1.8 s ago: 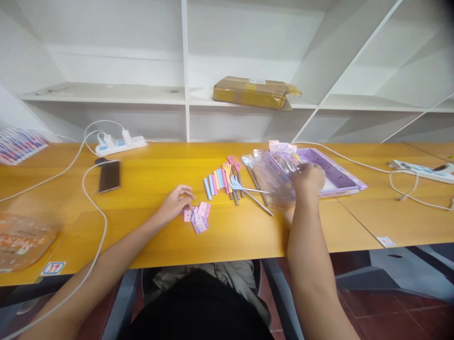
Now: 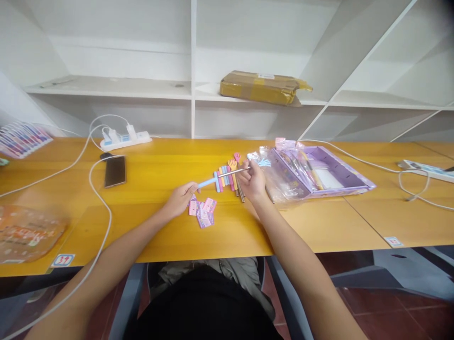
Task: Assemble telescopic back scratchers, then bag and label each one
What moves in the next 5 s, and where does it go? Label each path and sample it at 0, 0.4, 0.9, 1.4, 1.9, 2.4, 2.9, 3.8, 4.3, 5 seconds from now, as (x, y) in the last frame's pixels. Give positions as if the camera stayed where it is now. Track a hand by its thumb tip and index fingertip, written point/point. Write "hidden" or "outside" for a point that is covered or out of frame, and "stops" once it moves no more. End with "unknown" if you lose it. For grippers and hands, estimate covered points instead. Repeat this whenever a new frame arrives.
light blue handle sleeve: (206, 183) (204, 183) (205, 185) (205, 187) (205, 188) (206, 188) (205, 188) (206, 191) (208, 189) (201, 216)
telescopic metal rod with blue claw: (243, 169) (243, 170) (243, 170) (243, 171) (239, 173) (236, 174) (231, 177) (229, 181) (230, 178) (228, 213)
left hand: (197, 185)/(198, 195) (195, 185)/(197, 195) (197, 188)/(197, 196) (197, 190)/(196, 198) (197, 191)/(197, 199) (197, 191)/(198, 198) (197, 191)/(199, 198) (199, 193)/(199, 201) (202, 193)/(202, 202) (198, 219)/(195, 222)
right hand: (252, 154)/(246, 169) (252, 155)/(246, 169) (250, 156)/(245, 171) (248, 157)/(244, 172) (245, 160)/(239, 174) (238, 164)/(233, 178) (229, 170)/(214, 166) (221, 176)/(205, 173) (220, 176)/(204, 176) (243, 209)/(233, 208)

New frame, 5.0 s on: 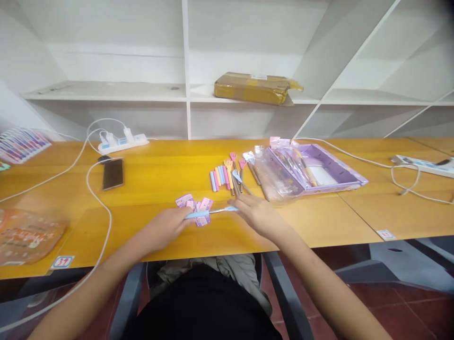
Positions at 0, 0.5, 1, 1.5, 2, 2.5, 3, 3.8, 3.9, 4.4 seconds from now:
light blue handle sleeve: (196, 214) (146, 215) (146, 222) (153, 221) (194, 229) (194, 230) (140, 219) (144, 228) (143, 229) (169, 226)
telescopic metal rod with blue claw: (223, 211) (237, 211) (249, 218) (252, 212) (219, 222) (218, 224) (235, 212) (249, 221) (250, 219) (235, 213)
left hand: (194, 218)/(192, 221) (141, 217)/(137, 223) (142, 224)/(137, 229) (153, 223)/(148, 229) (192, 232)/(183, 237) (191, 233)/(187, 234) (137, 221)/(135, 228) (141, 226)/(130, 235) (140, 227)/(128, 237) (166, 232)/(153, 239)
right hand: (238, 207)/(228, 206) (318, 212)/(300, 205) (330, 219)/(324, 213) (327, 213)/(320, 207) (234, 222)/(231, 217) (236, 225)/(230, 220) (311, 216)/(306, 207) (330, 220)/(327, 228) (331, 218)/(328, 225) (279, 214)/(277, 217)

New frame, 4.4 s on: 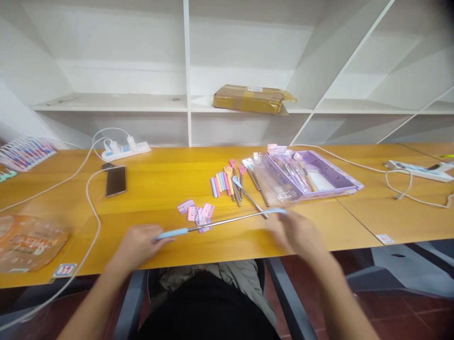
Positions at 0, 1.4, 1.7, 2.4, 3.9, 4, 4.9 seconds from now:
light blue handle sleeve: (172, 233) hidden (143, 248) (172, 242) (187, 192) (190, 191) (198, 202)
telescopic metal rod with blue claw: (237, 219) (246, 231) (256, 239) (236, 219) (195, 163) (198, 164) (205, 186)
clear plastic bag: hidden hidden hidden hidden (272, 170) (273, 170) (194, 181)
right hand: (280, 220)/(278, 223) (326, 224)/(327, 230) (342, 237)/(340, 242) (282, 215)/(279, 216) (276, 175)/(278, 180) (273, 175)/(278, 180) (205, 215)/(199, 211)

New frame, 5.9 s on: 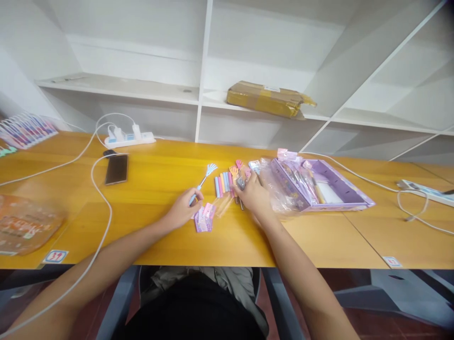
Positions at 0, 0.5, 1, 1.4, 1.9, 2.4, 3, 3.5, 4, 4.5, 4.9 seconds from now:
light blue handle sleeve: (194, 196) (195, 197) (200, 201) (224, 195) hidden hidden hidden (209, 191) (201, 196) (193, 191) (196, 195)
telescopic metal rod with blue claw: (206, 177) (207, 177) (214, 183) (239, 172) (201, 196) (201, 195) (199, 190) (180, 175) (175, 175) (174, 171) (181, 171)
clear plastic bag: (237, 187) (235, 194) (212, 192) (204, 187) (170, 174) (172, 179) (187, 182) (171, 174) (177, 178) (181, 178) (187, 181)
left hand: (202, 202)/(201, 201) (206, 201)/(208, 199) (212, 210)/(212, 213) (206, 199)/(203, 203) (175, 169)/(174, 174) (178, 173)/(178, 180) (199, 190)/(197, 187) (176, 169)/(175, 170) (199, 190)/(198, 191) (204, 195)/(201, 194) (207, 201)/(205, 199)
right hand: (234, 183)/(251, 172) (236, 179)/(239, 171) (229, 183)/(227, 192) (233, 178)/(227, 185) (214, 203)/(222, 215) (213, 201)/(221, 213) (212, 200)/(207, 194) (217, 197)/(213, 200) (211, 208)/(221, 204) (221, 196)/(216, 191) (214, 208)/(212, 209)

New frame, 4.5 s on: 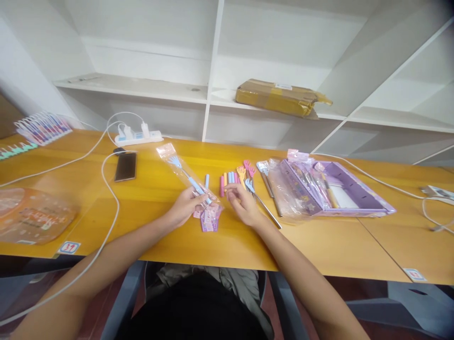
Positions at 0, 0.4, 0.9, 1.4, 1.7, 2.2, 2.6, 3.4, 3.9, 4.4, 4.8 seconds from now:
light blue handle sleeve: (199, 190) (203, 194) (209, 200) (210, 200) (210, 201) (218, 230) (200, 265) (198, 288) stops
telescopic metal rod with blue claw: (181, 169) (188, 169) (191, 172) (188, 173) (193, 172) (220, 191) (201, 221) (202, 242) (203, 245) (206, 246) (208, 246)
clear plastic bag: (188, 177) (193, 180) (195, 179) (193, 179) (197, 181) (219, 208) (204, 244) (203, 258) (202, 261) (205, 261) (206, 262)
pink paper label: (215, 212) (215, 212) (215, 212) (215, 212) (215, 212) (215, 212) (215, 212) (222, 210) (230, 189) (219, 195) (219, 193)
left hand: (210, 194)/(208, 193) (213, 200)/(211, 199) (218, 213)/(215, 203) (218, 211)/(215, 206) (218, 213)/(217, 209) (219, 218)/(211, 220) (207, 192)/(203, 191) (207, 194)/(208, 195) (208, 197)/(210, 201) (208, 193)/(215, 198) (203, 187)/(216, 194)
right hand: (228, 195)/(222, 191) (220, 208)/(219, 208) (217, 205)/(225, 208) (218, 203)/(222, 200) (218, 202)/(224, 212) (221, 200)/(225, 208) (213, 210)/(214, 214) (221, 221)/(224, 206) (233, 189)/(236, 188) (223, 198)/(226, 195) (224, 197)/(225, 193)

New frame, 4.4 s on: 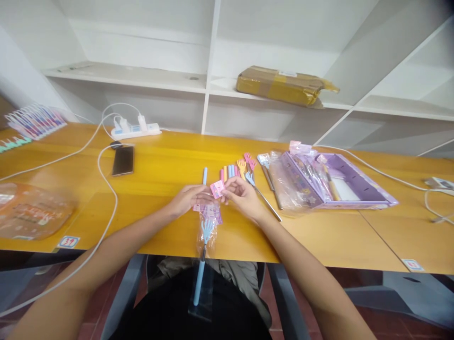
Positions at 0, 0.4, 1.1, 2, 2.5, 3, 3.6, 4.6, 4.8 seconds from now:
pink paper label: (218, 189) (218, 187) (214, 192) (213, 194) (216, 191) (214, 193) (216, 191) (209, 203) (208, 205)
left hand: (207, 187)/(215, 192) (202, 181)/(215, 188) (210, 191)/(215, 187) (210, 191)/(212, 187) (209, 190)/(204, 186) stops
right hand: (222, 192)/(226, 189) (223, 191)/(224, 187) (222, 194)/(218, 190) (221, 196)/(217, 192) (225, 192)/(221, 189) (223, 195)/(221, 191) (222, 191)/(225, 192) (220, 200)/(212, 198) (220, 202)/(212, 200)

